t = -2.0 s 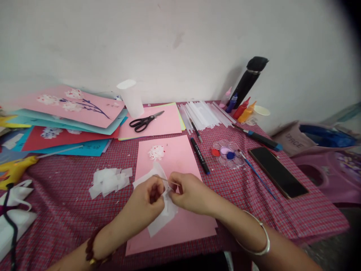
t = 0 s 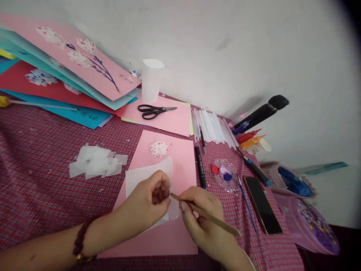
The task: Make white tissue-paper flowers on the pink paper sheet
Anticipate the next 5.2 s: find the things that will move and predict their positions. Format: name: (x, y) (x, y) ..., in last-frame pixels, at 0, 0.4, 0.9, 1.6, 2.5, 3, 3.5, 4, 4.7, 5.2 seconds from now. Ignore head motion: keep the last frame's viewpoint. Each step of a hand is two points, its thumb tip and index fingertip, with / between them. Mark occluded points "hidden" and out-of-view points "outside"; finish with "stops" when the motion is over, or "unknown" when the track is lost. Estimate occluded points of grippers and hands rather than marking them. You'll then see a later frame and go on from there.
pointed wooden craft stick: (204, 214) (205, 209) (201, 196) (204, 181) (201, 184) (196, 189) (196, 192) (198, 191) (198, 201) (213, 187)
large white tissue sheet: (151, 188) (151, 189) (151, 184) (160, 184) (161, 188) (159, 192) (160, 191) (160, 189) (159, 186) (157, 189)
left hand: (168, 200)/(167, 194) (168, 199)/(166, 195) (165, 197)/(166, 200) (163, 209)/(185, 205) (161, 199)/(166, 195) (163, 192)/(158, 197) (155, 193)/(158, 191) (163, 185)/(154, 195) (161, 192)/(156, 201) (163, 191)/(157, 202)
right hand: (183, 204)/(178, 207) (182, 201)/(180, 204) (181, 192)/(173, 184) (185, 181)/(179, 181) (185, 183)/(177, 181) (180, 187)/(172, 184) (180, 189)/(170, 184) (184, 186)/(174, 182) (181, 193)/(171, 188) (198, 182)/(190, 181)

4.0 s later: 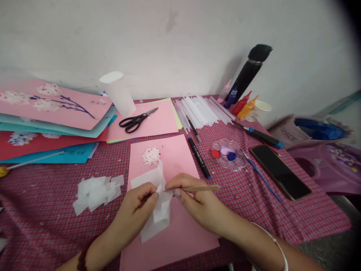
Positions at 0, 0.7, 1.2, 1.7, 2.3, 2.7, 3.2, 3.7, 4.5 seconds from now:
pointed wooden craft stick: (192, 189) (194, 199) (202, 181) (187, 205) (186, 208) (186, 201) (188, 205) (186, 209) (184, 211)
left hand: (159, 194)/(153, 207) (160, 201)/(157, 212) (162, 199)/(160, 211) (162, 206)/(161, 218) (162, 203)/(163, 210) (160, 204)/(160, 215) (164, 205)/(160, 222) (165, 198)/(160, 208) (164, 203)/(158, 219)
right hand: (176, 189)/(165, 189) (175, 197)/(162, 196) (186, 181)/(177, 183) (170, 199)/(163, 197) (169, 200)/(166, 207) (169, 199)/(167, 203) (170, 196)/(168, 204) (171, 195)/(169, 202) (171, 199)/(166, 201)

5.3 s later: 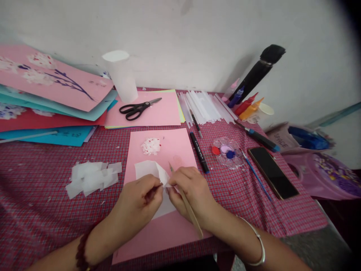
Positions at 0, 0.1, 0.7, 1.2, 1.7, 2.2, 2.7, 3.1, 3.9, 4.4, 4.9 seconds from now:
large white tissue sheet: (156, 184) (156, 184) (162, 197) (166, 199) (165, 199) (165, 199) (165, 197) (163, 199) (159, 195) (163, 198) (157, 192)
left hand: (159, 188)/(153, 199) (160, 188)/(156, 198) (163, 189)/(162, 203) (164, 194)/(162, 206) (164, 194)/(161, 207) (162, 197)/(160, 210) (165, 203)/(158, 208) (162, 190)/(157, 204) (163, 198)/(158, 212) (164, 201)/(161, 218) unknown
right hand: (172, 188)/(170, 190) (172, 187)/(170, 189) (170, 187)/(170, 189) (174, 184)/(173, 186) (170, 187)/(169, 185) (172, 187)/(168, 183) (174, 183)/(172, 186) (171, 186)/(168, 188) (172, 190)/(171, 196) (172, 189)/(172, 197) (173, 194)/(173, 202)

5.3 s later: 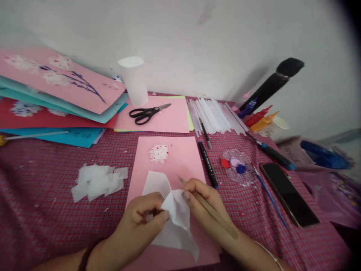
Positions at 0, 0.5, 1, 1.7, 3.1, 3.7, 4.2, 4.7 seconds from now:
pointed wooden craft stick: (207, 205) (205, 208) (204, 215) (196, 220) (206, 180) (190, 137) (195, 142) (200, 146)
large white tissue sheet: (169, 212) (170, 212) (169, 216) (167, 212) (120, 144) (121, 141) (113, 128) (121, 127)
left hand: (166, 211)/(159, 225) (168, 216)/(162, 236) (168, 231)/(169, 251) (171, 237)/(170, 258) (98, 132)/(103, 130) (110, 166)/(115, 172) (98, 171)/(109, 173) unknown
right hand: (185, 193)/(186, 204) (181, 211)/(180, 200) (180, 201)/(187, 207) (178, 205)/(180, 208) (199, 172)/(193, 169) (174, 158)/(166, 157) (132, 134)/(125, 129) (200, 144)/(199, 143)

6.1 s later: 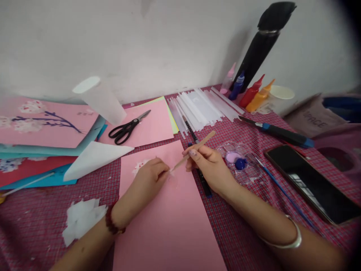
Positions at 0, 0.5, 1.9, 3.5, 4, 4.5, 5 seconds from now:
pointed wooden craft stick: (193, 150) (201, 149) (184, 157) (185, 162) (185, 162) (210, 154) (198, 164)
small white tissue square: (171, 172) (163, 163) (174, 178) (169, 181) stops
left hand: (166, 172)/(169, 178) (162, 166)/(161, 173) (170, 181)/(172, 187) (80, 199)/(87, 187) (59, 236)/(66, 237) (101, 219)/(107, 214) (105, 216)/(100, 223)
right hand: (189, 150)/(185, 155) (193, 149)/(189, 152) (179, 162)/(176, 168) (177, 166)/(180, 164) (178, 169)/(176, 165) (200, 164)/(199, 159) (191, 170)/(189, 168)

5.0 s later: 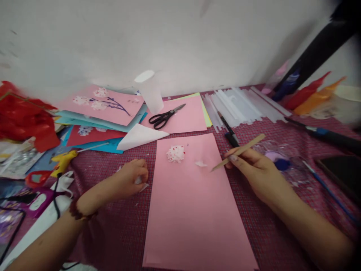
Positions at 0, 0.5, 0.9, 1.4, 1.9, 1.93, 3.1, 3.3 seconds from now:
pointed wooden craft stick: (238, 152) (236, 152) (237, 152) (233, 153) (225, 153) (225, 153) (244, 148) (252, 145)
small white tissue square: (140, 181) (153, 186) (158, 184) (181, 169) (182, 165) (182, 165) (211, 160) (217, 163)
left hand: (145, 180)/(142, 184) (158, 176)/(159, 165) unknown
right hand: (230, 156)/(226, 155) (231, 156)/(228, 155) (232, 156)/(227, 157) (227, 157)/(221, 154) (221, 158)/(215, 157) (221, 158)/(215, 157) (239, 152)/(232, 150) (245, 149)/(239, 148)

